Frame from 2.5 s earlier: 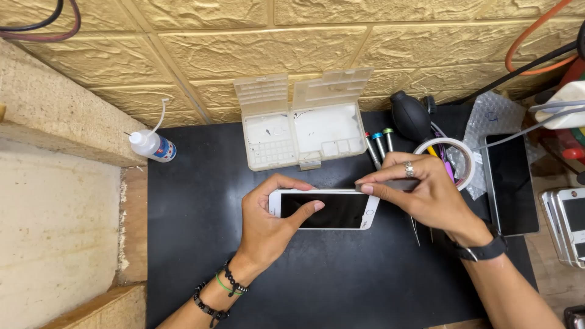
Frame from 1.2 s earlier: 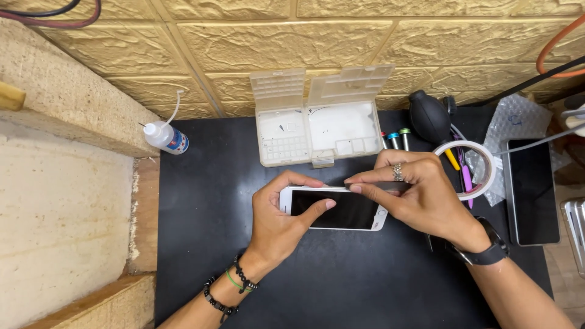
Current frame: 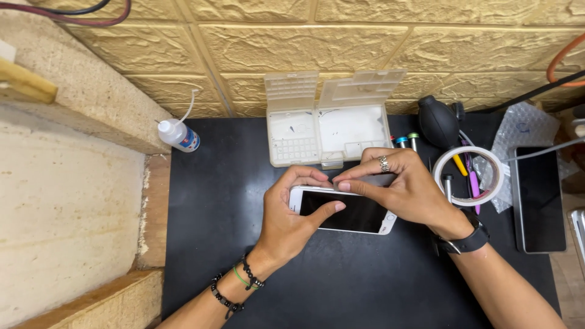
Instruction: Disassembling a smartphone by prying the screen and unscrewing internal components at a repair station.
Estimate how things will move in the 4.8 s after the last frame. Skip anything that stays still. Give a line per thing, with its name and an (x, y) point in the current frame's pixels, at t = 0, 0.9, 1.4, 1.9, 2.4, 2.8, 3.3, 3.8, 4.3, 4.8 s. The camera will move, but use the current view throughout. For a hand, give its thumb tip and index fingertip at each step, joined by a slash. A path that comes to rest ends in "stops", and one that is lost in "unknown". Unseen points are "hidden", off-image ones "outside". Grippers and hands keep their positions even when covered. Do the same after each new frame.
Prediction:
flat metal pry tool: (367, 181) (350, 175) (348, 178) (345, 182) (344, 188) (336, 176) (336, 185) (333, 189) (326, 170) (330, 186)
left hand: (343, 202)/(324, 178) (339, 203)/(315, 170) (339, 205)/(314, 169) (343, 207)/(314, 173) (343, 204)/(312, 172) (337, 205)/(310, 166) (336, 203)/(310, 164) (333, 201)/(309, 164) stops
right hand: (339, 186)/(335, 177) (319, 189)/(313, 177) (320, 188)/(311, 178) (318, 189)/(307, 184) (314, 191)/(306, 178) (307, 186)/(298, 180) (312, 185)/(306, 180) (304, 185)/(298, 182) (293, 185)/(286, 176) (301, 184)/(294, 184)

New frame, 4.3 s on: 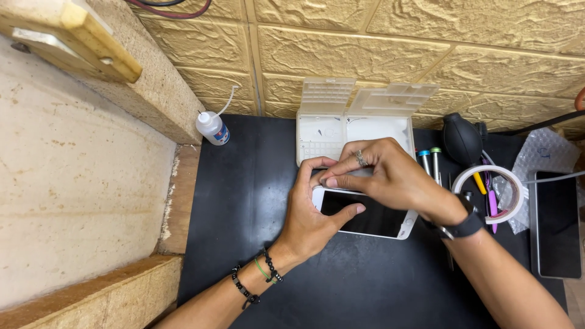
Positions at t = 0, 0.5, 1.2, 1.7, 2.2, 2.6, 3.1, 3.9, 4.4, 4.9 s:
flat metal pry tool: (356, 174) (359, 189) (357, 185) (350, 170) (350, 187) (347, 175) (335, 163) (352, 178) (340, 164) (366, 172)
left hand: (358, 204)/(333, 161) (356, 205)/(336, 163) (356, 202)/(334, 160) (355, 204)/(329, 159) (356, 203)/(331, 160) (355, 204)/(327, 156) (356, 203)/(320, 154) (357, 204)/(324, 158) (356, 203)/(321, 156) (363, 206)/(333, 166)
right hand: (323, 185)/(317, 176) (330, 185)/(324, 184) (327, 185)/(318, 179) (319, 181)/(309, 176) (322, 187)/(318, 187) (321, 182)/(314, 183) (315, 184)/(305, 185) (327, 184)/(324, 186) (319, 184)/(309, 183) (332, 178)/(328, 168)

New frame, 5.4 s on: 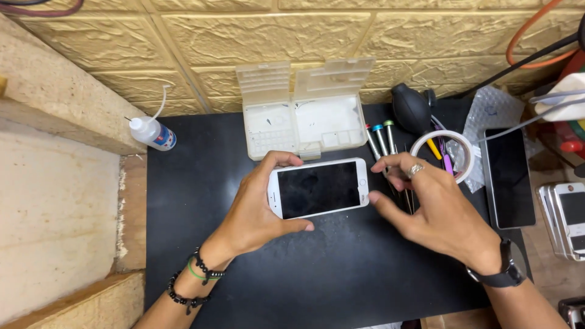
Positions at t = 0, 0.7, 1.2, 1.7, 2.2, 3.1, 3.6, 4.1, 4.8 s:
white smartphone: (318, 188) (316, 194) (314, 197) (313, 196) (311, 196) (321, 210) (326, 203) (312, 168) (299, 163)
flat metal pry tool: hidden hidden hidden hidden hidden (348, 250) (367, 243) (350, 247) (347, 237)
left hand: (316, 227)/(299, 167) (297, 233)/(295, 166) (287, 231)/(296, 173) (277, 237)/(288, 173) (286, 231)/(289, 175) (307, 251)/(298, 189) (317, 245)/(298, 206) (318, 189)/(305, 162) (311, 181)/(291, 166)
right hand: (374, 196)/(375, 173) (360, 213)/(351, 153) (360, 220)/(348, 163) (356, 214)/(348, 161) (384, 215)/(380, 211) (329, 250)/(333, 239) (353, 240)/(349, 236) (339, 233)/(340, 225) (336, 223)/(337, 205)

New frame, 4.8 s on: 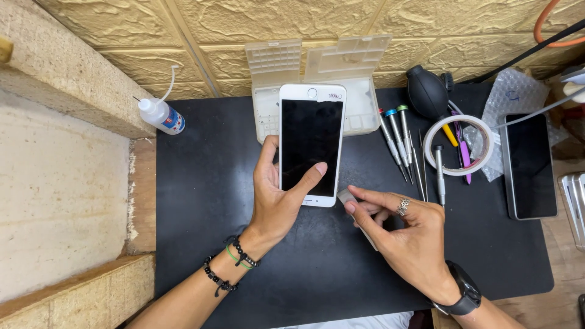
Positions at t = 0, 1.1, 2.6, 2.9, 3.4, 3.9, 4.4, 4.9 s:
white smartphone: (312, 145) (314, 149) (303, 147) (310, 149) (299, 148) (301, 148) (294, 148) (304, 146)
left hand: (324, 163)/(303, 148) (348, 186)/(304, 147) (343, 176)/(297, 151) (346, 179)/(302, 150) (341, 175)/(295, 156) (341, 176)/(295, 155) (337, 171)/(291, 157) (342, 170)/(303, 141)
right hand: (349, 207)/(350, 189) (350, 210)/(351, 203) (343, 209)/(343, 199) (348, 209)/(344, 206) (345, 212)/(343, 205) (346, 209)/(342, 202) (341, 209)/(335, 208) (351, 209)/(348, 201)

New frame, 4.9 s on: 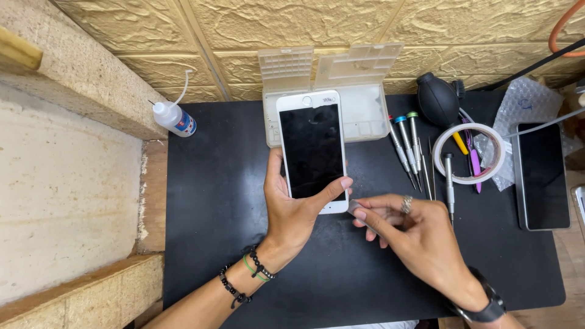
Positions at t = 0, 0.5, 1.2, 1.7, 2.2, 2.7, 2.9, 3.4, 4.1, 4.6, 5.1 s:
white smartphone: (313, 152) (316, 164) (315, 162) (316, 162) (312, 160) (313, 161) (314, 162) (318, 164) stops
flat metal pry tool: (368, 222) (370, 230) (378, 229) (378, 235) (376, 235) (373, 228) (374, 227) (380, 230) (376, 227) (378, 231) (380, 226)
left hand: (349, 177)/(311, 147) (337, 173)/(352, 172) (283, 142)/(351, 172) (283, 144)/(352, 173) (277, 140)/(345, 162) (279, 145)/(348, 169) (283, 145)/(349, 164) (287, 148)/(346, 158) (285, 148)/(346, 161) stops
right hand: (358, 215)/(354, 207) (359, 219)/(355, 211) (359, 214)/(353, 204) (362, 215)/(361, 216) (368, 224)/(368, 222) (366, 214)/(365, 214) (367, 214)/(366, 210) (367, 212)/(365, 215) (366, 217)/(365, 212) (365, 220)/(364, 219) (369, 215)/(370, 213)

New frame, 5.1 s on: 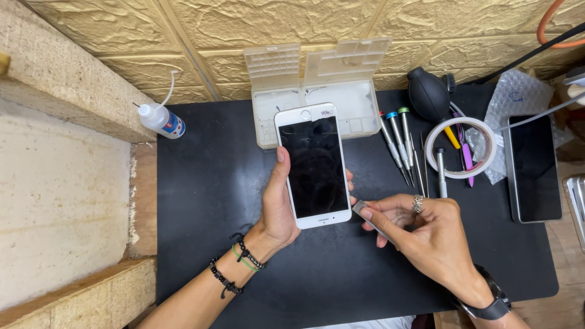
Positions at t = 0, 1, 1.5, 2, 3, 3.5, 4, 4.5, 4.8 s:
white smartphone: (314, 165) (311, 164) (316, 169) (313, 166) (308, 166) (316, 168) (312, 166) (324, 178) (327, 210)
flat metal pry tool: (374, 224) (372, 238) (381, 234) (376, 231) (372, 240) (379, 238) (374, 241) (405, 199) (403, 203)
left hand: (279, 149)/(342, 159) (293, 147)/(339, 163) (299, 153)/(339, 162) (293, 147)/(342, 170) (296, 151)/(341, 176) (316, 152)/(336, 163) (302, 151)/(345, 178) (312, 150)/(353, 181) (334, 158)/(368, 183)
right hand: (363, 214)/(364, 211) (354, 217)/(353, 222) (356, 224)/(355, 220) (354, 219)/(351, 222) (352, 218)/(352, 223) (352, 226)/(354, 227) (356, 220)/(358, 225) (382, 192)/(385, 196) (368, 211)/(370, 161)

